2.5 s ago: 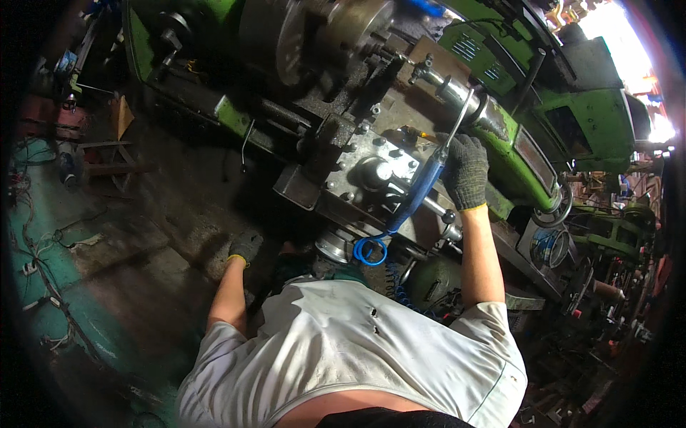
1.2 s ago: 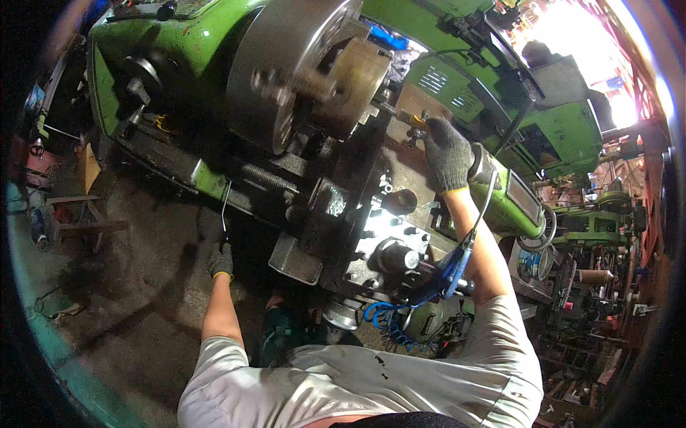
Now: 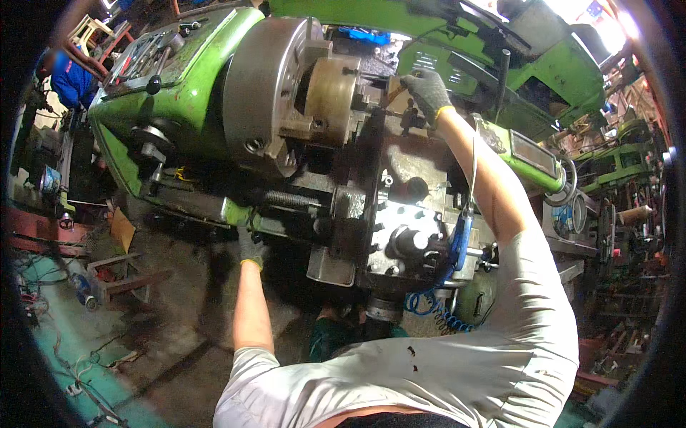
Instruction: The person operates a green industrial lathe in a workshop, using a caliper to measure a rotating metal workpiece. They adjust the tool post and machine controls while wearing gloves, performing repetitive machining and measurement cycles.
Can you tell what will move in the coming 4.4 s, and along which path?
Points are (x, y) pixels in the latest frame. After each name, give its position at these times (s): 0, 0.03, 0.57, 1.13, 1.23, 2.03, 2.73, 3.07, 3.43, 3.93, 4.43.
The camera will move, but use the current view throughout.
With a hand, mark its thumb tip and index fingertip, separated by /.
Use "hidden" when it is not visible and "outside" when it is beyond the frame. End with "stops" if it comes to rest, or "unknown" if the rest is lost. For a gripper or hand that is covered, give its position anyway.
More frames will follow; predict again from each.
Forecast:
small yellow-handled brush: (397, 93) (393, 94) (385, 116) (396, 144) (398, 149) (410, 188) stops
left hand: (246, 223)/(253, 226) (254, 224)/(254, 228) (279, 292)/(268, 291) (292, 249)/(284, 238) (322, 239)/(311, 221) (403, 245)/(379, 203) (384, 225)/(363, 193) (312, 277)/(293, 263) (292, 337)/(284, 331) (299, 332)/(294, 324) (309, 351)/(305, 340)
right hand: (402, 79)/(404, 83) (403, 78)/(406, 80) (403, 126)/(404, 119) (435, 149)/(431, 138) (438, 161)/(436, 146) (571, 179)/(572, 179) (550, 191)/(545, 194) (509, 189)/(504, 177) (467, 199)/(465, 189) (462, 196)/(459, 186) (462, 223)/(454, 217)

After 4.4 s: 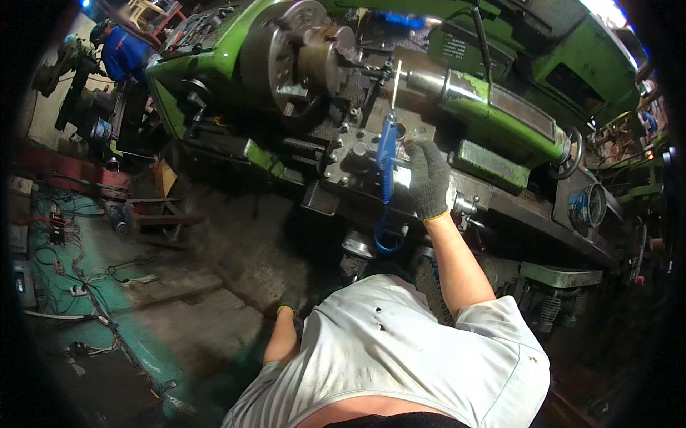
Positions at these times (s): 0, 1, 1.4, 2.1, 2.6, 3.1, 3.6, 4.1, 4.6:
left hand: (302, 296)/(302, 285) (311, 301)/(309, 301) (301, 291)/(300, 288) (292, 281)/(290, 275) (295, 293)/(292, 281) (293, 298)/(293, 291) (301, 304)/(299, 297) (312, 313)/(310, 309) (304, 308)/(302, 305)
right hand: (414, 149)/(410, 145) (416, 151)/(409, 145) (430, 142)/(426, 139) (439, 139)/(437, 131) (432, 144)/(422, 139) (436, 143)/(438, 137) (388, 128)/(384, 122) (415, 124)/(412, 113) (412, 115)/(411, 106)

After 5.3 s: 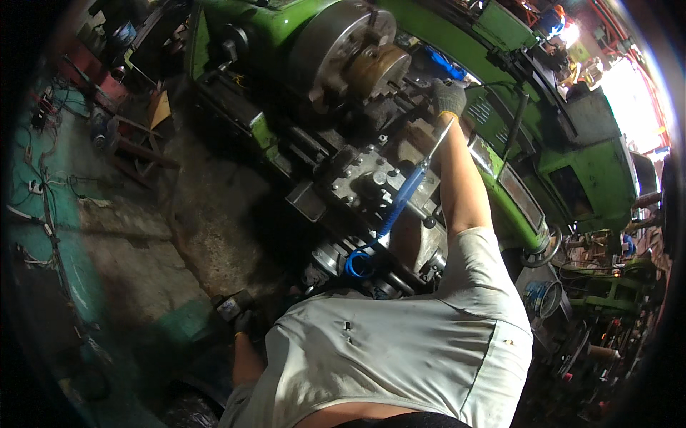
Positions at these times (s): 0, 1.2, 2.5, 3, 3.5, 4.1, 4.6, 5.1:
blue air blow gun: (409, 188) (409, 188) (409, 188) (409, 188) (409, 188) (445, 212) (517, 256) (431, 131)
small yellow-handled brush: (420, 89) hidden hidden hidden (399, 167) (399, 167) (399, 167) hidden
left hand: (254, 309)/(254, 308) (251, 286)/(251, 283) (276, 230)/(275, 230) (271, 235)/(267, 236) (259, 177)/(273, 177) (270, 197)/(262, 179) (307, 164)/(304, 147) (386, 191)/(386, 167)
right hand: (439, 79)/(445, 86) (423, 166)/(429, 154) (433, 190)/(443, 181) (430, 182)/(434, 177) (437, 195)/(437, 189) (429, 218)/(447, 208) (543, 237)/(530, 227) (417, 124)/(426, 123)

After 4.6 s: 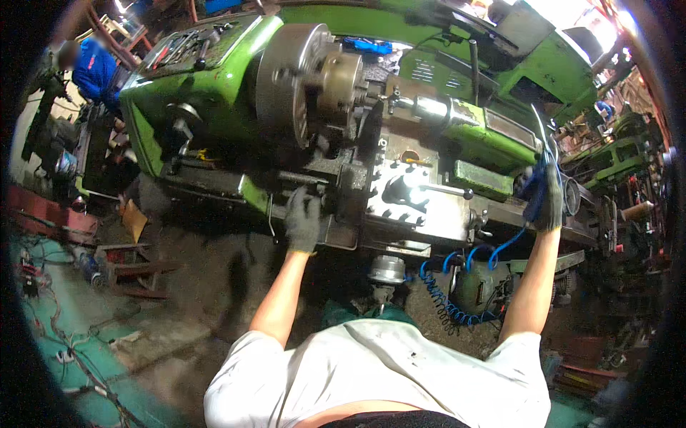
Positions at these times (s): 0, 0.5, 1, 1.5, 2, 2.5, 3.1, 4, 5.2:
blue air blow gun: (539, 182) (415, 117) (406, 116) (401, 119) (401, 119) (399, 121) stops
left hand: (318, 202)/(305, 188) (409, 189)/(398, 168) stops
right hand: (550, 156)/(535, 153) (401, 117)/(403, 111) (397, 121)/(400, 113) (394, 122)/(398, 113) (390, 129)/(394, 116) stops

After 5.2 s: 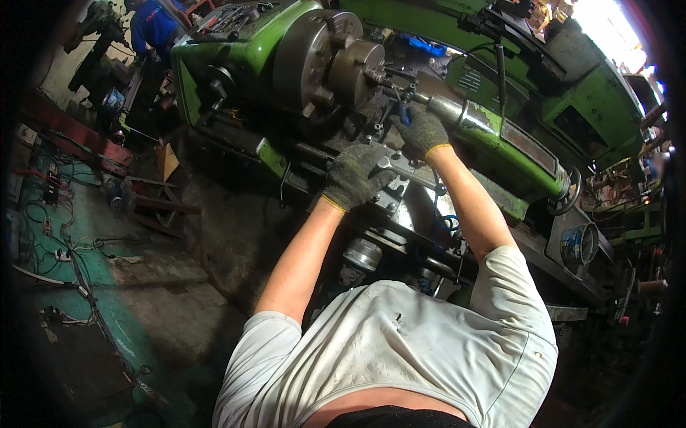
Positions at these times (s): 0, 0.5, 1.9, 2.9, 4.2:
blue air blow gun: (404, 112) (405, 114) (425, 104) (454, 93) (490, 117)
left hand: (392, 174)/(388, 151) (393, 173)/(389, 151) (399, 174)/(393, 151) (388, 178)/(383, 159) (382, 167)/(374, 142)
right hand: (394, 119)/(407, 110) (396, 122)/(408, 111) (419, 107)/(424, 104) (438, 84)/(427, 81) (471, 123)/(476, 111)

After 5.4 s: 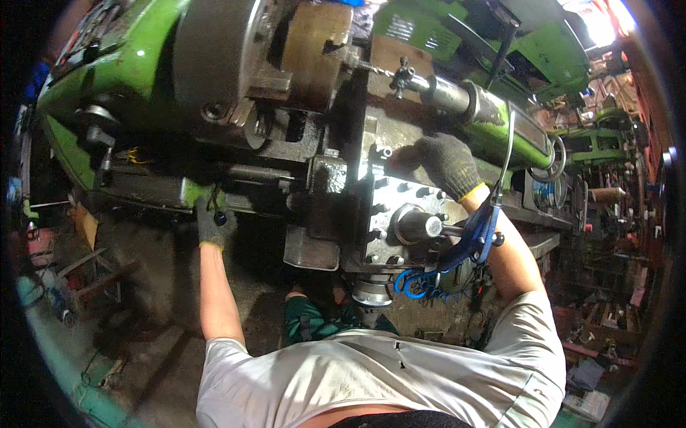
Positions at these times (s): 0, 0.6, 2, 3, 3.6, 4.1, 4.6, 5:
small yellow-handled brush: hidden (402, 62) (392, 56) (391, 55) (408, 59) (417, 145) hidden hidden
left hand: (221, 202)/(221, 204) (266, 252)/(253, 247) (421, 235)/(412, 202) (417, 229)/(411, 200) (414, 225)/(411, 197) (403, 215)/(398, 187) (356, 244)/(338, 214) (247, 285)/(234, 275)
right hand: (426, 154)/(424, 149) (422, 65)/(420, 54) (406, 40)/(404, 37) (409, 45)/(404, 42) (420, 46)/(413, 43) (424, 139)/(427, 119) (429, 137)/(430, 128) (449, 132)/(454, 112)

